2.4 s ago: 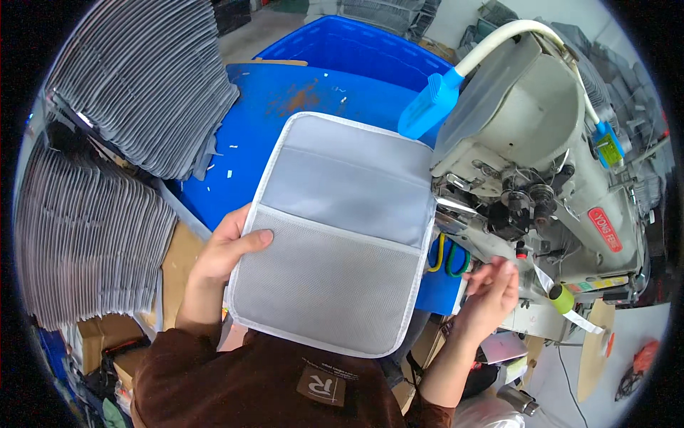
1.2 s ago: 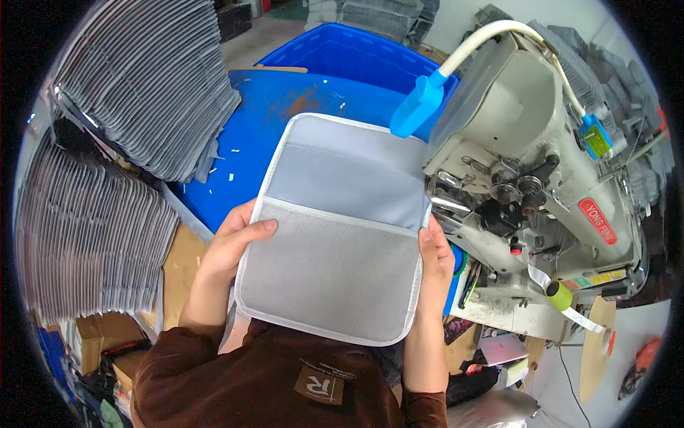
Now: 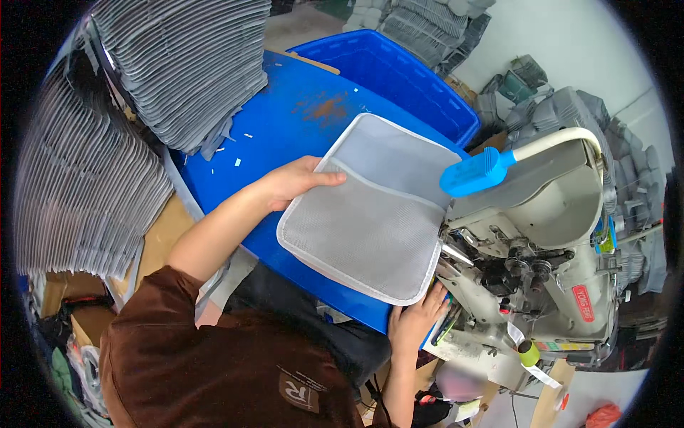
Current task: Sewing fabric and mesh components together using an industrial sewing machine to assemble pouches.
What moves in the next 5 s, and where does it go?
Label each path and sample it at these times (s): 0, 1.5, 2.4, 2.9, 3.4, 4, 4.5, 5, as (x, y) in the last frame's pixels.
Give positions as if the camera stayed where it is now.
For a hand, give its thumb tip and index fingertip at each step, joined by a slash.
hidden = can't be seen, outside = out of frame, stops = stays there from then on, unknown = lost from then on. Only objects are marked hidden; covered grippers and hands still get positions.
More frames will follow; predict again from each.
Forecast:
pink pouch panel with grey mesh lining: (372, 205) (331, 198) (342, 233) (333, 227) (331, 235) (337, 230) (339, 227) (327, 252)
left hand: (348, 177)/(353, 176) (334, 212)/(326, 177) (319, 246)/(319, 208) (420, 233)/(420, 230) outside unknown
right hand: (401, 297)/(430, 277) (404, 292)/(425, 278) (345, 312)/(354, 305) (510, 314)/(516, 311) (355, 308)/(368, 291) (342, 293)/(346, 281) (341, 290)/(346, 279) (321, 272)/(343, 237)

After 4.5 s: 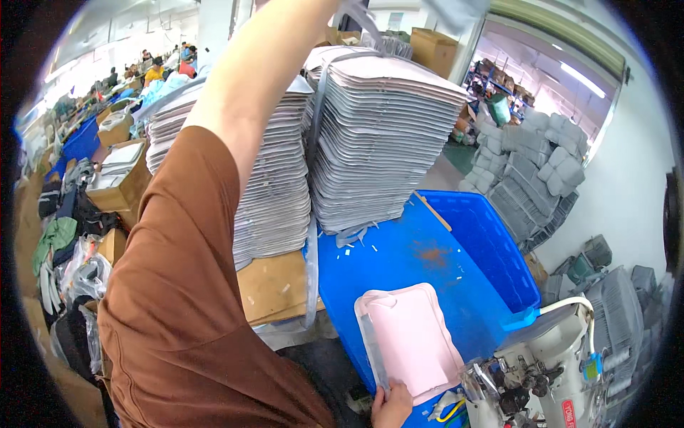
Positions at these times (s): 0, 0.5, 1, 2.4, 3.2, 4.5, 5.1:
pink pouch panel with grey mesh lining: (408, 342) (409, 346) (409, 346) (432, 371) (436, 387) (436, 372) (435, 363)
grey fabric panel with mesh pocket: (444, 11) (409, 252) (417, 318) (408, 359) (421, 363) (415, 369) (411, 364)
left hand: outside (440, 178)/(431, 181) (375, 332)/(384, 324) (439, 347)/(441, 340) (438, 350)/(441, 345) (438, 337)/(444, 324) (441, 323)/(442, 315)
right hand: (382, 388)/(390, 382) (392, 360)/(429, 338) (392, 345)/(409, 331) (424, 384)/(430, 378) outside (423, 406)/(432, 407) (419, 414)/(430, 415)

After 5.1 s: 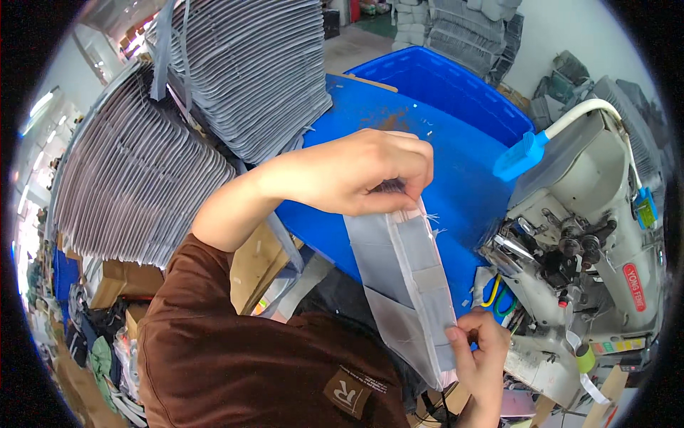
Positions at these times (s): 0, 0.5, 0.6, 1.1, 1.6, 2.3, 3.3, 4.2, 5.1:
pink pouch panel with grey mesh lining: (436, 262) (448, 367) (445, 367) (448, 358) (473, 344) (463, 333) (453, 316) (461, 278) (470, 256)
grey fabric panel with mesh pocket: (401, 280) (410, 284) (407, 278) (420, 271) (433, 262) (428, 251) (447, 232) (460, 215) (454, 199)
left hand: (411, 212)/(405, 201) (437, 244)/(439, 228) (442, 243)/(442, 228) (477, 238)/(476, 224) (488, 214)/(494, 209) (504, 215)/(515, 202) (440, 310)/(463, 297) (453, 272)/(467, 263) (471, 260)/(485, 247)
right hand: (448, 330)/(460, 329) (446, 310)/(455, 312) (443, 307)/(453, 308) (463, 295)/(466, 288) (490, 269)/(488, 254) (494, 261)/(493, 249) (475, 292)/(479, 275) (475, 264)/(478, 251) (489, 252)/(479, 263)

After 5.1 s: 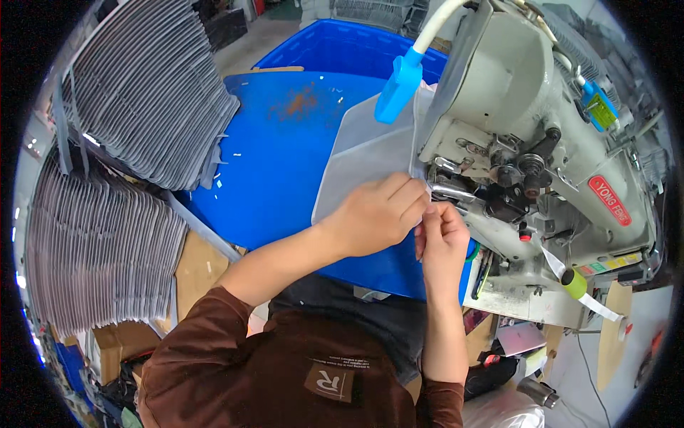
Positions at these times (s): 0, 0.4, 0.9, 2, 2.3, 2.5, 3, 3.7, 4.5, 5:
pink pouch panel with grey mesh lining: (408, 214) (409, 201) (419, 193) (380, 227) (370, 235) (396, 264) (414, 252) (417, 228) (422, 194) (422, 193)
grey fabric panel with mesh pocket: (372, 160) (379, 155) (375, 152) (343, 160) (339, 183) (344, 231) (347, 223) (343, 203) (352, 173) (356, 158)
left hand: (409, 218)/(420, 200) (366, 208)/(372, 189) (402, 229)/(417, 210) (414, 205)/(420, 194) (413, 190)/(413, 149) (416, 195)/(398, 161) (412, 163)/(398, 152) (385, 294)/(402, 272) (405, 235)/(420, 216) (407, 216)/(417, 202)
right hand: (427, 204)/(420, 218) (401, 214)/(410, 234) (394, 223)/(401, 231) (403, 206)/(404, 213) (405, 207)/(405, 213) (417, 204)/(413, 210) (424, 216)/(424, 198) (410, 251)/(409, 268) (424, 213)/(418, 230) (408, 209)/(409, 225)

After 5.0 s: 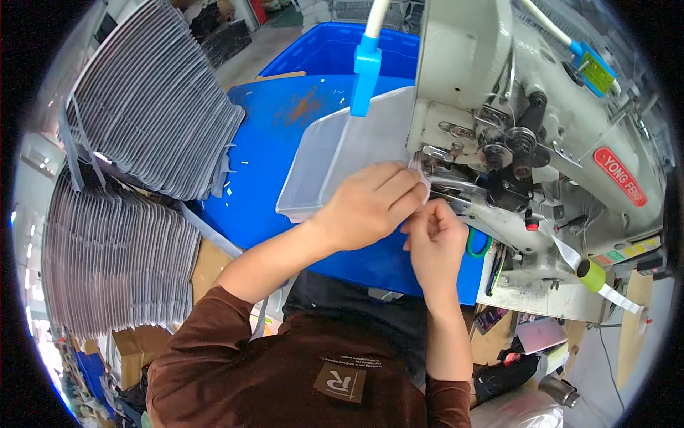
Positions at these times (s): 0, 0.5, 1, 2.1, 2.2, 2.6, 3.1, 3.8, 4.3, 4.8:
pink pouch panel with grey mesh lining: (423, 186) (418, 185) hidden (358, 272) (369, 275) (390, 285) (407, 282) (418, 256) (418, 235) (425, 212)
grey fabric panel with mesh pocket: (353, 155) (349, 157) (343, 159) (335, 225) (339, 241) (345, 254) (358, 256) (366, 235) (365, 210) (370, 184)
left hand: (408, 211)/(418, 195) (386, 215)/(395, 203) (409, 209)/(420, 192) (408, 215)/(425, 191) (415, 206)/(415, 168) (414, 177)/(398, 167) (415, 184)/(401, 157) (410, 210)/(409, 154) (381, 326)/(397, 311) (405, 287)/(412, 270)
right hand: (411, 204)/(413, 220) (389, 210)/(397, 225) (395, 202)/(404, 212) (409, 201)/(411, 211) (414, 198)/(412, 210) (418, 200)/(414, 207) (420, 216)/(423, 193) (423, 218)/(428, 192) (414, 285)/(421, 253) (432, 238)/(431, 218)

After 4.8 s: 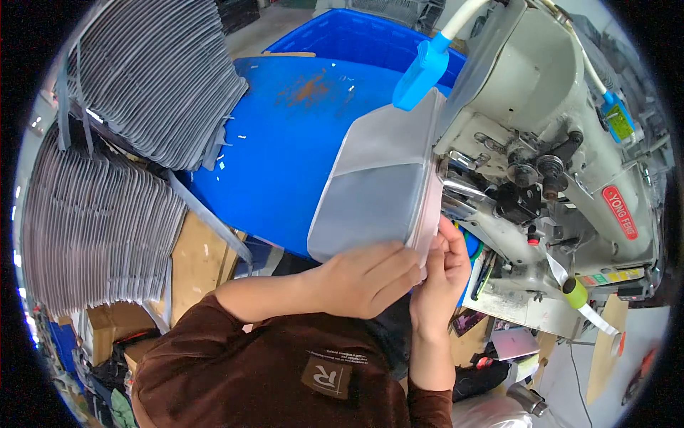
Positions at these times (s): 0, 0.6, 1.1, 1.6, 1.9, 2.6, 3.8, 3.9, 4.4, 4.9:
pink pouch panel with grey mesh lining: (431, 212) (430, 192) (432, 182) (421, 185) (425, 187) hidden (368, 219) (371, 222) (393, 245) (419, 243)
grey fabric panel with mesh pocket: (379, 177) (383, 154) (385, 142) (387, 142) (377, 137) (369, 131) (346, 183) (346, 188) (343, 216) (346, 216)
left hand: (403, 284)/(413, 267) (405, 244)/(420, 224) (419, 210)/(426, 196) (368, 190)/(369, 179) (393, 200)/(399, 195) (418, 199)/(428, 188) (417, 175)/(415, 152) (420, 176)/(420, 152) (417, 190)/(409, 154) (423, 169)/(421, 153)
right hand: (433, 239)/(434, 219) (435, 218)/(430, 214) (432, 200)/(423, 212) (393, 204)/(399, 215) (394, 204)/(401, 213) (400, 199)/(409, 209) (410, 195)/(410, 206) (411, 196)/(410, 206) (411, 210)/(407, 218) (430, 204)/(421, 212)

